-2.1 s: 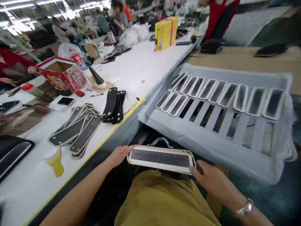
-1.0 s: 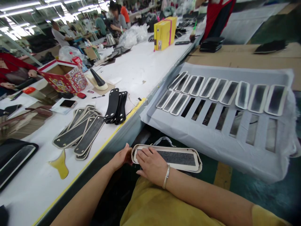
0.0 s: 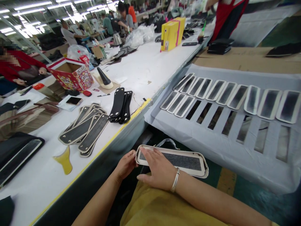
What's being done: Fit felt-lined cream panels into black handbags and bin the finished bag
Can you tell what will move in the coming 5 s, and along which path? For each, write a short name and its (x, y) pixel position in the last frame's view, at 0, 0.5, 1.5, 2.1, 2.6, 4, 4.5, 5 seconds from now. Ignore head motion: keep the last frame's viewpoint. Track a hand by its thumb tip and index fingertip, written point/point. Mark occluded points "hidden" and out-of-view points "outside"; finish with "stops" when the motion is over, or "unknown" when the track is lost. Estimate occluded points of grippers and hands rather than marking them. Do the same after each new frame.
right hand: (139, 178)/(140, 149) (160, 149)/(156, 147) (164, 176)/(160, 171) (151, 176)/(151, 163) (143, 174)/(146, 158) (145, 180)/(142, 151) (180, 177)/(172, 172) (217, 179)/(213, 171)

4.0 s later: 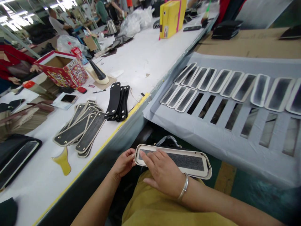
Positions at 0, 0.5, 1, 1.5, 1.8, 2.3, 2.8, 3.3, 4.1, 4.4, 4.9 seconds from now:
black handbag with felt-lined cream panel: (173, 161) (173, 160) (171, 161) (174, 162) (173, 161) (166, 162) (167, 163) (162, 160) stops
left hand: (136, 154)/(135, 155) (135, 154)/(136, 153) (137, 152)/(137, 153) (141, 153)/(135, 154) (141, 152)/(135, 154) (142, 155)/(134, 158) (148, 163)/(143, 162) (202, 187)/(207, 175) (198, 181)/(202, 176) (198, 180)/(202, 175) (198, 181)/(203, 174)
right hand: (144, 182)/(140, 153) (181, 181)/(172, 176) (222, 181)/(217, 172) (220, 180)/(216, 170) (221, 179)/(218, 168) (215, 162)/(220, 171) (207, 173)/(215, 177) (209, 170)/(217, 178) (209, 167)/(212, 174) (208, 167)/(209, 172) (206, 166)/(209, 172)

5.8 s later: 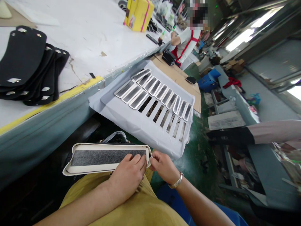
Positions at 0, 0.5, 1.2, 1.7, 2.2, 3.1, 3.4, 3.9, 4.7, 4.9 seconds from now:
left hand: (143, 171)/(147, 162) (145, 174)/(147, 163) (146, 176)/(147, 164) (143, 176)/(148, 163) (155, 181)/(154, 166) (140, 178)/(141, 163) (140, 179)/(140, 164) (140, 180)/(141, 164) (141, 177)/(142, 163) (141, 178)/(142, 162)
right hand: (151, 159)/(152, 163) (151, 157)/(152, 164) (149, 156)/(151, 160) (150, 156)/(151, 160) (151, 157)/(153, 161) (151, 156)/(151, 159) (151, 159)/(150, 161) (152, 158)/(151, 162) (152, 155)/(151, 157) (152, 155)/(151, 156)

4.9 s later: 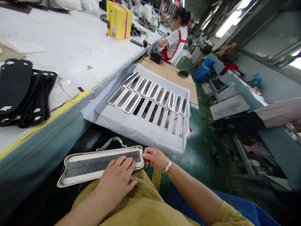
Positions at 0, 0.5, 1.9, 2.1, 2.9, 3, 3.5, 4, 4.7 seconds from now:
black handbag with felt-lined cream panel: (103, 164) (104, 165) (106, 161) (107, 161) (106, 166) (107, 168) (108, 165) (108, 163) (111, 162)
left hand: (134, 179)/(135, 164) (133, 179)/(136, 164) (70, 165)/(60, 168) (70, 163)/(61, 167) (65, 175)/(71, 157) (65, 175)/(71, 158) (67, 174)/(74, 158) (61, 169)/(72, 156) (64, 165)/(73, 155)
right hand: (142, 155)/(145, 156) (138, 155)/(145, 157) (136, 154)/(144, 152) (137, 153)/(144, 152) (138, 158)/(145, 155) (138, 159)/(145, 156) (138, 157)/(140, 154) (139, 156)/(137, 148) (139, 154)/(137, 147)

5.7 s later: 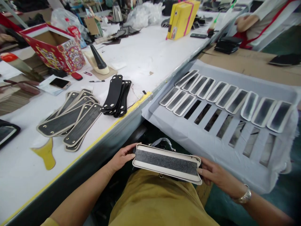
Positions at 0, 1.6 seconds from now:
left hand: (135, 155)/(140, 144) (198, 192)/(197, 186)
right hand: (195, 169)/(188, 157) (200, 169)/(206, 176)

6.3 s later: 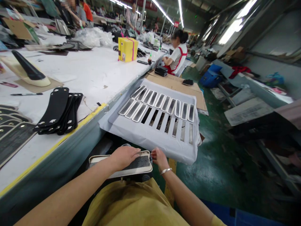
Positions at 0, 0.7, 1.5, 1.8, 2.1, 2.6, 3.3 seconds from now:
left hand: (139, 155)/(141, 152) (140, 157)/(140, 157) (137, 154)/(139, 156) (132, 154)/(135, 156) (131, 155)/(136, 156) (131, 156)/(136, 156) (129, 157)/(135, 156)

